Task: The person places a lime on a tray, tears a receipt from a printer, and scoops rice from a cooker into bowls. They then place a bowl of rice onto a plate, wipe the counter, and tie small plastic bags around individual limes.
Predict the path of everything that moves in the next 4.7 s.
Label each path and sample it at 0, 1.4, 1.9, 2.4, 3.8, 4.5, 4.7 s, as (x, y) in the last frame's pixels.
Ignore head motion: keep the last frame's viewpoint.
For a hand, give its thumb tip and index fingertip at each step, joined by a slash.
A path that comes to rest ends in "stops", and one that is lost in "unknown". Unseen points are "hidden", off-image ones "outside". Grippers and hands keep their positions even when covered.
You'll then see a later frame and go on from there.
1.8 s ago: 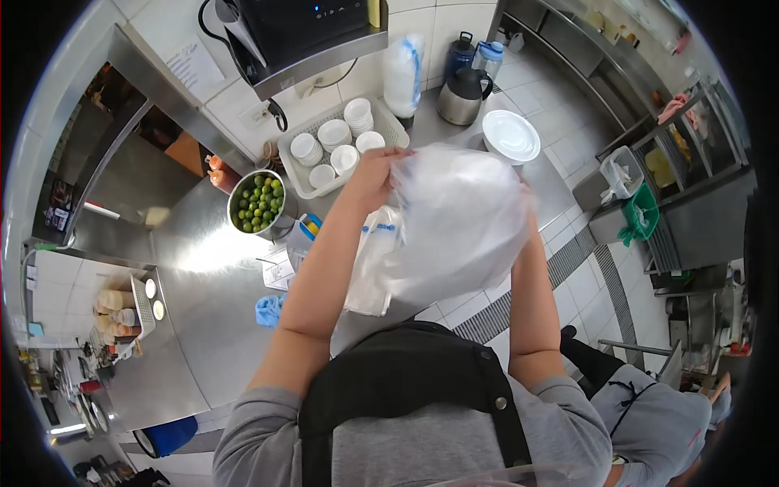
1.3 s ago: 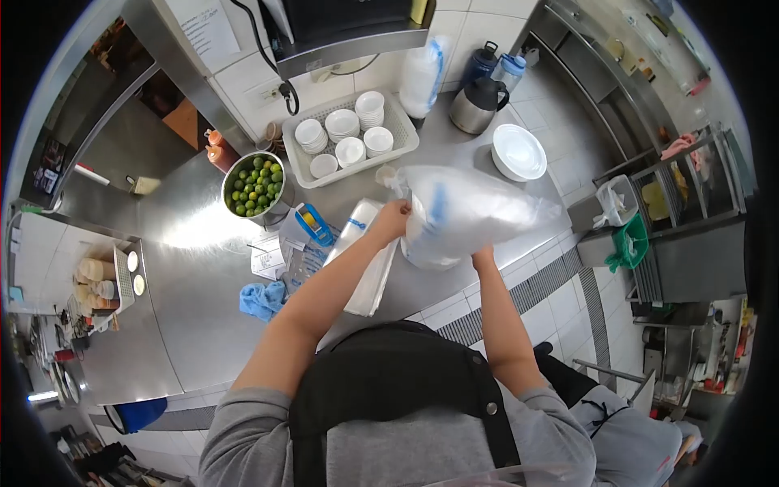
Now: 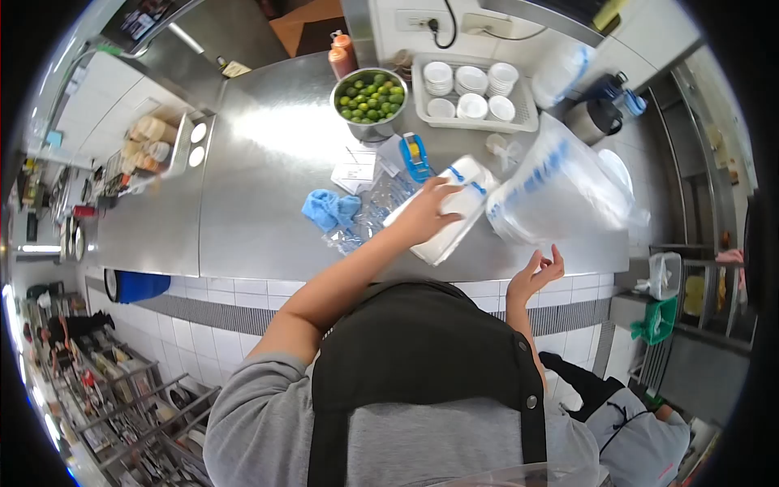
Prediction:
small clear plastic bag: (504, 150) (497, 149) (373, 183) (337, 177) (346, 189) (332, 145) (342, 134)
small sauce cup: (497, 144) hidden (376, 194) (362, 208) (370, 213) (349, 172) (353, 172)
left hand: (459, 217)/(461, 188) (418, 226)/(421, 215) (379, 202)/(377, 179) (335, 189)/(338, 186) (344, 196)/(339, 184) (315, 150)/(324, 143) (327, 144)/(336, 140)
right hand: (538, 250)/(551, 245) (480, 149)/(498, 140) (394, 183)/(388, 167) (360, 192)/(359, 176) (364, 184)/(372, 180) (344, 170)/(349, 145) (347, 151)/(363, 120)

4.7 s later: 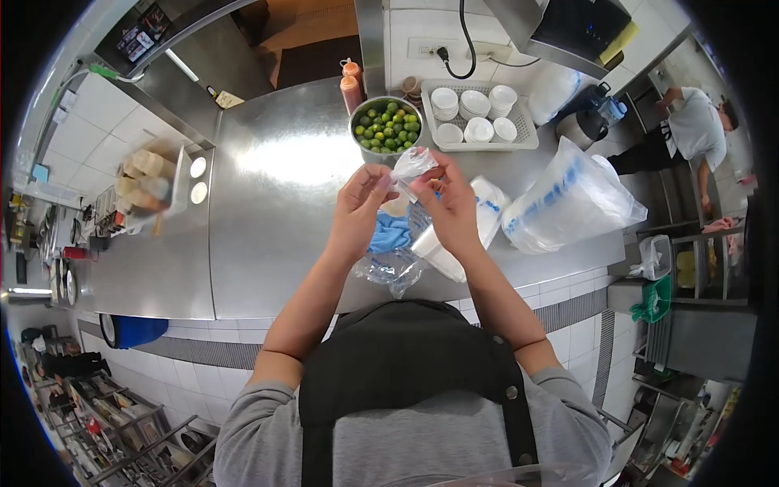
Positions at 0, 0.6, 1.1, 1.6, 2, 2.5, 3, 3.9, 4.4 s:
small clear plastic bag: (408, 170) (406, 199) (432, 205) (435, 206) (468, 231) (406, 212) (303, 206) (330, 199) (383, 228)
small sauce cup: (394, 203) hidden hidden (404, 205) (421, 201) (408, 133) (398, 83) (397, 90) (396, 90)
left hand: (386, 179)/(394, 175) (376, 186)/(383, 192) (389, 178)/(392, 181) (450, 226)/(454, 221) (445, 240)/(444, 216) (373, 194)/(379, 193) (270, 227)/(276, 228) (294, 216)/(299, 216) (356, 218)/(363, 222)
right hand: (411, 186)/(422, 156) (407, 236)/(413, 229) (428, 233)/(435, 225) (399, 236)/(400, 225) (408, 229)/(419, 194) (400, 228)/(390, 210) (392, 85)/(400, 79) (405, 87)/(401, 86) (402, 251)/(398, 200)

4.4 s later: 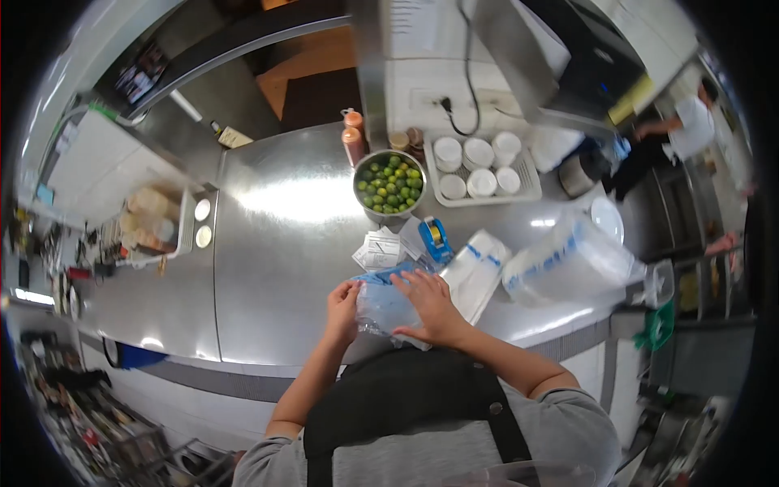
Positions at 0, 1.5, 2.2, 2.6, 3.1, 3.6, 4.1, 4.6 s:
small clear plastic bag: (383, 307) (661, 267) (586, 122) (557, 141) (569, 161) stops
blue cloth: (387, 279) (387, 279) (387, 279) (387, 279) (387, 279) (387, 279) (381, 285) (375, 309)
left hand: (359, 281)/(365, 284) (628, 231)/(625, 226) (565, 125)/(565, 125) (534, 141)/(533, 135) (546, 170)/(546, 156) (419, 239)/(420, 236) (393, 298)/(390, 288) (439, 272)/(434, 258)
right hand: (402, 320)/(399, 275) (662, 236)/(658, 228) (585, 115)/(580, 119) (560, 149)/(557, 149) (564, 166)/(560, 167) (573, 291)/(568, 293) (463, 301)/(468, 299) (444, 279)/(449, 274)

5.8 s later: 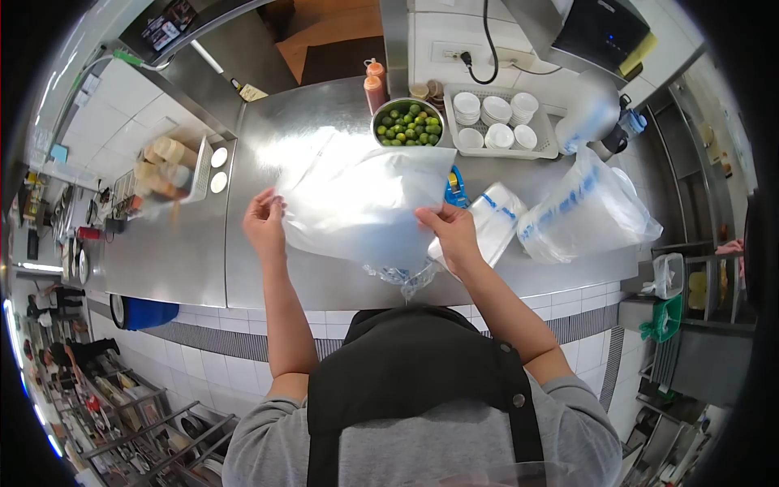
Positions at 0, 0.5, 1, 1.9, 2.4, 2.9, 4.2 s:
large clear plastic bag with blue print: (363, 201) (379, 220) (371, 227) (539, 266) (596, 288) (583, 237) (596, 265)
left hand: (279, 200)/(271, 188) (390, 225)/(377, 207) (416, 229)/(409, 229) (542, 265)/(549, 252) (587, 236)/(590, 237) (586, 167)/(586, 170) (558, 196)/(560, 197)
right hand: (421, 211)/(416, 212) (439, 230)/(442, 234) (426, 236)/(434, 238) (534, 288)/(539, 279) (649, 273)/(641, 278) (626, 226)/(625, 224) (611, 240)/(608, 231)

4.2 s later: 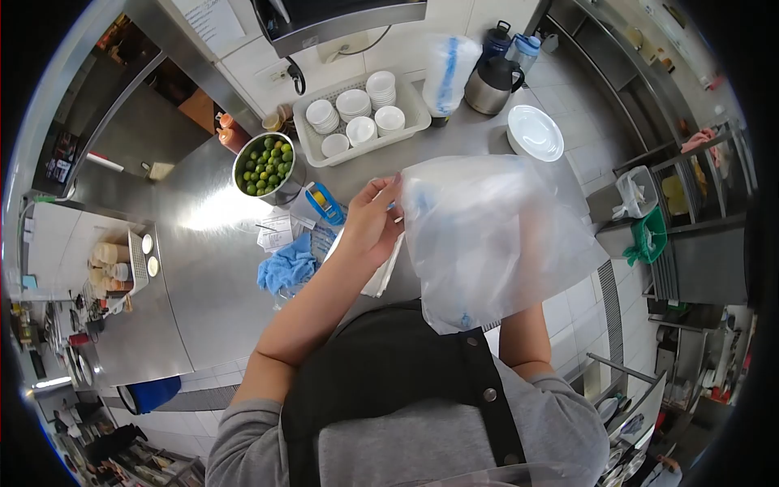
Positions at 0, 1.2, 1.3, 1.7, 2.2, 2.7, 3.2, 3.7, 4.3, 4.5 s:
large clear plastic bag with blue print: (493, 237) (465, 183) (467, 181) (461, 187) (455, 182) stops
large clear plastic bag with blue print: hidden hidden hidden hidden hidden hidden (361, 234) (279, 231) (193, 229) (199, 223)
left hand: (395, 183)/(401, 182) (433, 208)/(402, 157) (446, 213)/(412, 158) (434, 224)/(422, 182) (299, 267)/(291, 256) (294, 284)/(289, 282) (345, 268)/(340, 247) (245, 215)/(250, 212) (148, 264)/(155, 245) (143, 272)/(149, 251)
right hand: (500, 202)/(496, 191) (511, 208)/(516, 187) (482, 213)/(500, 196) (442, 236)/(455, 219) (418, 285)/(428, 286) (310, 281)/(310, 271) (353, 261)/(350, 252) (317, 241)/(316, 189) (315, 268)/(301, 198) (308, 247)/(297, 222)

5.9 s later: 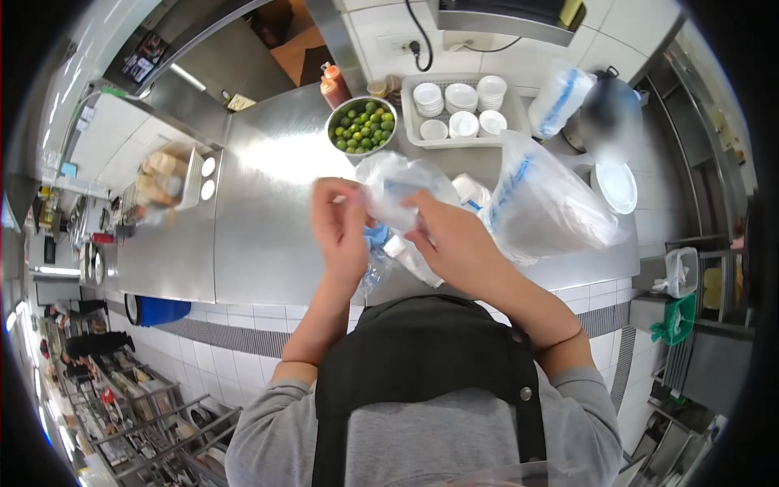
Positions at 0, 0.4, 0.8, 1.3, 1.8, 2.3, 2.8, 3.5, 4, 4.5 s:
large clear plastic bag with blue print: (402, 189) (539, 281) (583, 279) (530, 227) (545, 217) (542, 215) (536, 228) (558, 206) stops
blue cloth: (376, 235) (376, 235) (376, 235) (376, 235) (376, 235) (376, 235) (376, 235) (376, 235) (354, 233) (346, 238)
folded stack of plastic bags: (444, 225) (444, 225) (444, 225) (444, 225) (444, 225) (444, 225) (444, 225) (412, 233) (431, 233) (447, 251)
left hand: (367, 198)/(361, 204) (460, 280)/(455, 252) (521, 210)/(524, 214) (513, 158)/(520, 165) (506, 201)/(503, 192) (487, 203)/(491, 192) (485, 241)/(489, 225) (479, 226)/(470, 203) (356, 243)/(350, 235) (411, 210)/(412, 205)
right hand: (413, 243)/(408, 213) (540, 286)/(546, 282) (622, 272)/(620, 274) (592, 213)/(586, 209) (537, 238)/(543, 228) (547, 242)/(546, 230) (519, 277)/(528, 264) (542, 261)/(554, 247) (452, 269)/(451, 259) (443, 244)/(446, 222)

